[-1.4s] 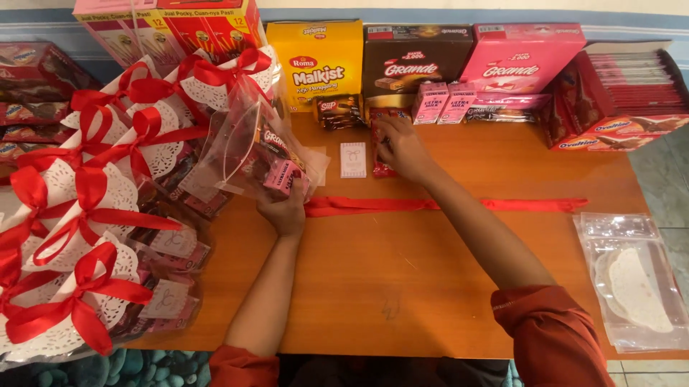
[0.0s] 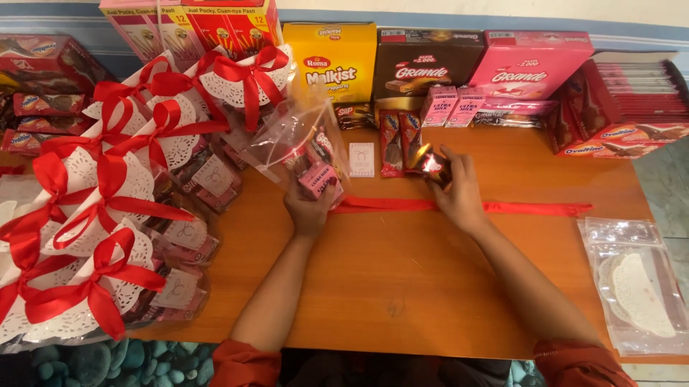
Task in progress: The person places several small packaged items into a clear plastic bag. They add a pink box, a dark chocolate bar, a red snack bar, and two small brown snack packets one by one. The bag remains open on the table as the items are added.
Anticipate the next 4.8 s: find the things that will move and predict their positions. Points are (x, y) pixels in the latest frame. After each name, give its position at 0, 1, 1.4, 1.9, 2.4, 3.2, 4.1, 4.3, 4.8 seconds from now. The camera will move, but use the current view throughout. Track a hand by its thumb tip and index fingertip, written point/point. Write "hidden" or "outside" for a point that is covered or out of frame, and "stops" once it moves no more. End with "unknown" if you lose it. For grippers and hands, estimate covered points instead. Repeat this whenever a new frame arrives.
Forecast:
clear plastic bag with snacks: (305, 157) (405, 204) (404, 205) (405, 204) (397, 208) (395, 210) (393, 210) (394, 209) (405, 204)
brown and gold Sip snack packet: (432, 164) (477, 197) (476, 182) (490, 188) hidden hidden hidden hidden (475, 183)
left hand: (335, 183)/(315, 170) (412, 242)/(402, 214) (414, 243)/(393, 212) (412, 243)/(386, 213) (413, 242)/(387, 212) (408, 243)/(380, 202) (407, 243)/(387, 206) (403, 243)/(385, 208) (409, 241)/(383, 207)
right hand: (428, 184)/(441, 151) (445, 207)/(469, 194) (467, 198)/(489, 178) (514, 184)/(516, 159) (437, 210)/(433, 182) (437, 209)/(447, 208) (426, 227)/(438, 214) (421, 221)/(429, 208) (472, 170)/(484, 163)

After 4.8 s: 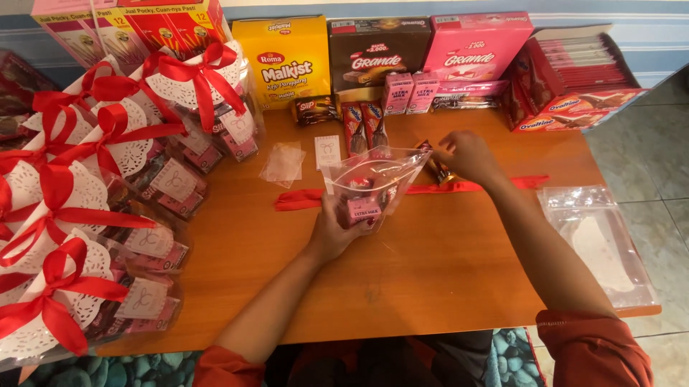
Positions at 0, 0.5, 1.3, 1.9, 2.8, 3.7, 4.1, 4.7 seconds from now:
clear plastic bag with snacks: (368, 190) (368, 187) (364, 199) stops
brown and gold Sip snack packet: (436, 164) (436, 139) (369, 156) (366, 165) (362, 175) (357, 177) stops
left hand: (375, 226)/(348, 196) (371, 225)/(333, 184) (369, 226)/(340, 189) (369, 226)/(334, 180) (373, 225)/(339, 183) (372, 226)/(340, 183) (376, 225)/(344, 182) (367, 223)/(344, 195)
right hand: (431, 152)/(443, 144) (427, 149)/(440, 131) (376, 169)/(370, 136) (376, 166)/(370, 143) (373, 177)/(365, 160) (361, 192)/(374, 174) (365, 192)/(377, 178) (364, 188)/(383, 181)

